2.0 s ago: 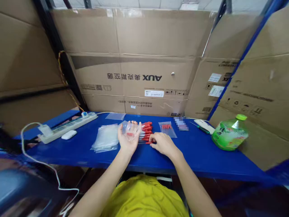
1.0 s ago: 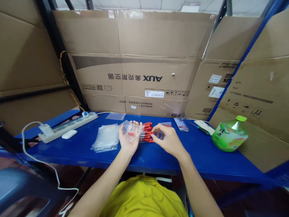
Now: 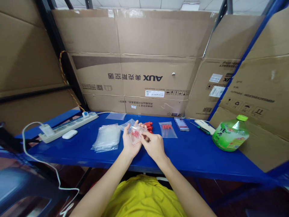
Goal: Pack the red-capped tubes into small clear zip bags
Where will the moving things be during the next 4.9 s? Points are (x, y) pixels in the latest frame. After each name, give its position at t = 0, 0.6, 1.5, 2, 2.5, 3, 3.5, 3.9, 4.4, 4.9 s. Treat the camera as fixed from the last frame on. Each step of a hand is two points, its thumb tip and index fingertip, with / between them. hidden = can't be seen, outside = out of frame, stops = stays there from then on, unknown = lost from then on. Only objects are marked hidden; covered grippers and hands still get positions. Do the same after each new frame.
red-capped tube: hidden (149, 141) (152, 134) (139, 132) (136, 132) hidden hidden hidden hidden hidden
left hand: (131, 124)/(137, 122) (126, 124)/(130, 120) (122, 125)/(128, 122) (129, 123)/(134, 121) (132, 123)/(137, 121) (131, 123)/(135, 121) (129, 123)/(133, 119) (126, 122)/(130, 115) (126, 123)/(129, 118) (125, 123)/(129, 119)
right hand: (141, 136)/(139, 137) (156, 136)/(154, 134) (161, 136)/(159, 136) (143, 135)/(142, 134) (144, 133)/(142, 134) (143, 135)/(140, 134) (141, 138)/(137, 134) (152, 132)/(147, 131) (153, 143)/(150, 141) (156, 138)/(152, 137)

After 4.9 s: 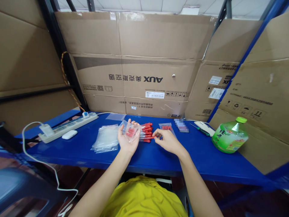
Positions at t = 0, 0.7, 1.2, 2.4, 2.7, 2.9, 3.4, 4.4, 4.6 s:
red-capped tube: (149, 138) (143, 132) (138, 131) hidden hidden hidden hidden hidden hidden
red-capped tube: hidden hidden hidden (145, 140) (145, 138) (149, 133) (146, 133) (135, 133) hidden
left hand: (125, 124)/(129, 120) (128, 123)/(133, 118) (135, 124)/(141, 119) (128, 124)/(132, 115) (125, 124)/(129, 117) (123, 124)/(127, 119) (123, 125)/(128, 119) (134, 125)/(137, 118) (135, 125)/(140, 118)
right hand: (156, 139)/(152, 138) (150, 134)/(149, 131) (149, 132)/(150, 137) (150, 142)/(148, 139) (150, 138)/(149, 137) (156, 132)/(155, 131) (154, 135)/(152, 135) (137, 139)/(137, 138) (137, 140)/(134, 136)

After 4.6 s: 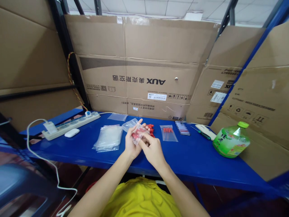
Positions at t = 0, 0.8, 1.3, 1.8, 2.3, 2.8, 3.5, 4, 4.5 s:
clear zip bag: (135, 130) (137, 131) (137, 131) (138, 130) (139, 131) (145, 133) (156, 143) (150, 144) (152, 144)
left hand: (137, 125)/(142, 119) (137, 125)/(146, 122) (138, 126)/(147, 122) (141, 129)/(147, 121) (139, 131)/(146, 121) (144, 127)/(153, 125) (149, 127)/(148, 130) (151, 131)/(151, 135) (152, 132)/(151, 135)
right hand: (139, 141)/(136, 137) (143, 140)/(141, 141) (141, 143)/(139, 139) (138, 141)/(140, 138) (151, 138)/(146, 132) (153, 135)/(150, 136) (157, 128)/(158, 131) (152, 135)/(152, 135) (154, 134)/(154, 137)

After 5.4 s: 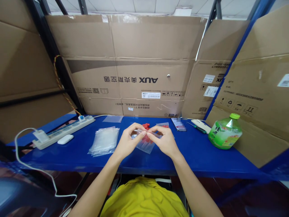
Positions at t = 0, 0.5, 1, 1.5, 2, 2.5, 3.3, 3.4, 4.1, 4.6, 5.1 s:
clear zip bag: (146, 142) (144, 140) (143, 141) (145, 141) (147, 142) (146, 139) (167, 132) stops
clear zip bag: hidden hidden hidden hidden hidden (105, 139) (105, 139) (106, 139) (110, 131) (134, 135) (142, 133)
left hand: (146, 131)/(145, 133) (144, 130)/(145, 131) (144, 129)/(144, 132) (145, 131)/(143, 134) (148, 132)/(146, 134) (140, 126)/(138, 130) (106, 132)/(101, 128) (105, 131)/(101, 126) (112, 121)/(108, 117) (140, 132)/(136, 125) (143, 131)/(141, 137)
right hand: (147, 133)/(147, 136) (147, 133)/(148, 135) (148, 132)/(149, 134) (148, 132)/(148, 134) (145, 132)/(147, 135) (147, 135)/(145, 129) (169, 130)/(172, 122) (168, 131)/(170, 123) (156, 127)/(155, 123) (141, 135)/(139, 137) (141, 135)/(142, 137)

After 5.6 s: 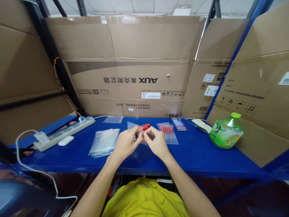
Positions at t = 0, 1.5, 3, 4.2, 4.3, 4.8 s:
clear zip bag: (136, 131) (137, 127) (118, 128) (113, 129) (113, 129) (116, 130)
red-capped tube: hidden hidden (141, 141) (142, 135) (141, 134) (131, 137)
left hand: (142, 134)/(140, 137) (141, 125)/(142, 124) (122, 125)/(122, 122) (117, 126)/(118, 124) (117, 126)/(118, 124) (119, 126)/(121, 122)
right hand: (143, 133)/(144, 137) (146, 136)/(138, 129) (149, 142)/(148, 139) (150, 134)/(150, 134) (149, 134)/(149, 133) (138, 141)/(138, 140)

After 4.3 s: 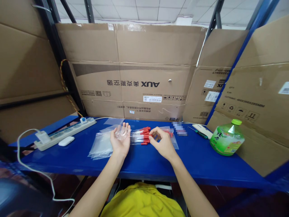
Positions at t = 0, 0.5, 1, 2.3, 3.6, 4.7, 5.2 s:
clear zip bag: (115, 131) (118, 132) (128, 133) (122, 130) (129, 130) (122, 132) (121, 131)
red-capped tube: (141, 137) (132, 140) (132, 137) (124, 131) hidden hidden hidden
red-capped tube: hidden hidden hidden (141, 143) (135, 135) hidden hidden
red-capped tube: hidden hidden hidden hidden (139, 152) (138, 151) (148, 137)
left hand: (118, 128)/(119, 126) (120, 128)/(122, 124) (134, 132)/(135, 126) (125, 129)/(124, 123) (136, 131)/(135, 122) (125, 130)/(125, 124) (120, 129)/(121, 124)
right hand: (149, 138)/(149, 136) (139, 145)/(138, 143) (137, 144)/(133, 141) (149, 142)/(150, 138) (141, 141)/(139, 140) (143, 154)/(142, 152) (154, 139)/(154, 139)

